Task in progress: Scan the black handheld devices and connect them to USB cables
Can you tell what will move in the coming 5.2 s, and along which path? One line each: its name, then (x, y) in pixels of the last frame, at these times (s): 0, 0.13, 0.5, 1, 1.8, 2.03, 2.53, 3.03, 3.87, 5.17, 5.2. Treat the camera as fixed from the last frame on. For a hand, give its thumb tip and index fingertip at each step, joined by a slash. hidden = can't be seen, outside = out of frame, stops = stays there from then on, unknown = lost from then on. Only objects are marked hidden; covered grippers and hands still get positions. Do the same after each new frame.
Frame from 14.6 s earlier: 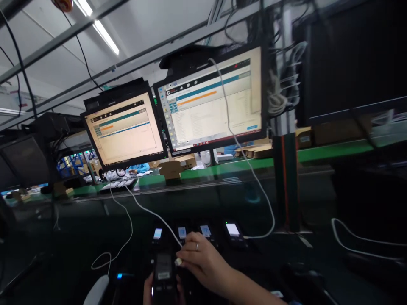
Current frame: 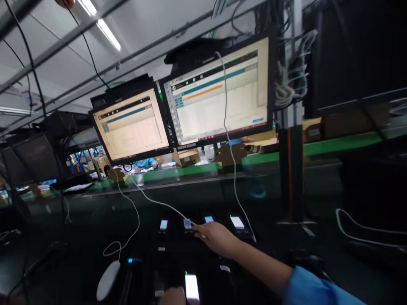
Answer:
black barcode scanner with blue light: (134, 263) (134, 263) (135, 262) (152, 257) (191, 245) (188, 246) (179, 242) (170, 240) (138, 253) hidden hidden
white USB cable: (160, 203) (163, 204) (164, 202) (146, 208) (146, 208) (146, 208) (146, 208) (146, 208) (146, 208) hidden hidden
black handheld device: (239, 226) (239, 226) (239, 226) (239, 226) (219, 236) (212, 236) (198, 233) (195, 231) (185, 232) (141, 270) (140, 271)
right hand: (199, 234)/(191, 231) (207, 242)/(198, 241) (208, 236)/(201, 236) (219, 237)/(210, 225) (222, 239)/(208, 227) (212, 246)/(202, 229) (198, 247)/(190, 222) (194, 244)/(187, 224) (184, 239)/(180, 219) unknown

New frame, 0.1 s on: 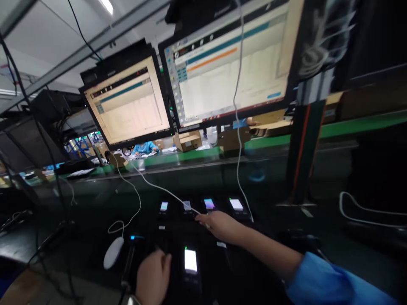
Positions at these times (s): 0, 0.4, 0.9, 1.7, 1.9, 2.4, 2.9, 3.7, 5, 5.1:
black barcode scanner with blue light: (136, 240) (136, 240) (152, 236) (190, 227) (187, 228) (178, 224) (169, 223) (139, 233) hidden hidden
white USB cable: (162, 189) (163, 187) (146, 193) (146, 193) (146, 193) (146, 193) (146, 193) (146, 193) hidden hidden
black handheld device: (238, 208) (238, 208) (238, 208) (218, 219) (211, 219) (198, 216) (194, 214) (184, 214) (142, 248) (141, 248)
left hand: (166, 256)/(165, 260) (139, 243)/(132, 244) unknown
right hand: (205, 223)/(196, 222) (207, 218)/(199, 218) (217, 218)/(209, 207) (220, 221)/(207, 210) (210, 228)/(201, 212) (197, 228)/(190, 206) (193, 226)/(186, 207) (183, 221)/(180, 203) unknown

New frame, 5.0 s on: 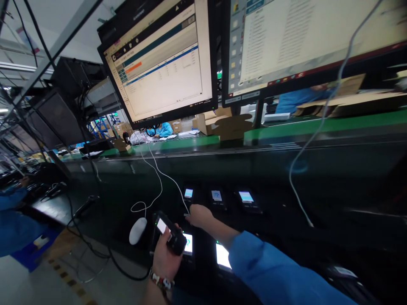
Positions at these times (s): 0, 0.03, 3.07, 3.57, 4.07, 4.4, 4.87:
white USB cable: hidden hidden hidden (185, 163) (181, 165) (188, 158) (190, 153)
black handheld device: (170, 233) (169, 233) hidden hidden (193, 231) (252, 250) hidden

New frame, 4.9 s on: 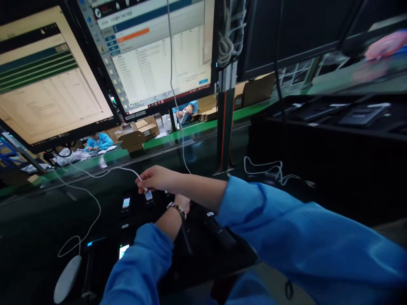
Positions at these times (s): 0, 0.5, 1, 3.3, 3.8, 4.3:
white USB cable: (107, 172) (115, 166) (114, 165) (95, 192) stops
white USB cable: (178, 114) (178, 114) (178, 114) (169, 116) (204, 105) (204, 105)
black tray of handheld devices: (159, 200) (159, 196) (168, 161) stops
black barcode scanner: hidden hidden hidden (222, 196) (227, 196) (233, 195)
right hand: (137, 184)/(136, 185) (148, 183)/(148, 181) (146, 174)/(146, 174) (194, 153)/(194, 156) (226, 200)/(229, 195) (231, 200)/(232, 205)

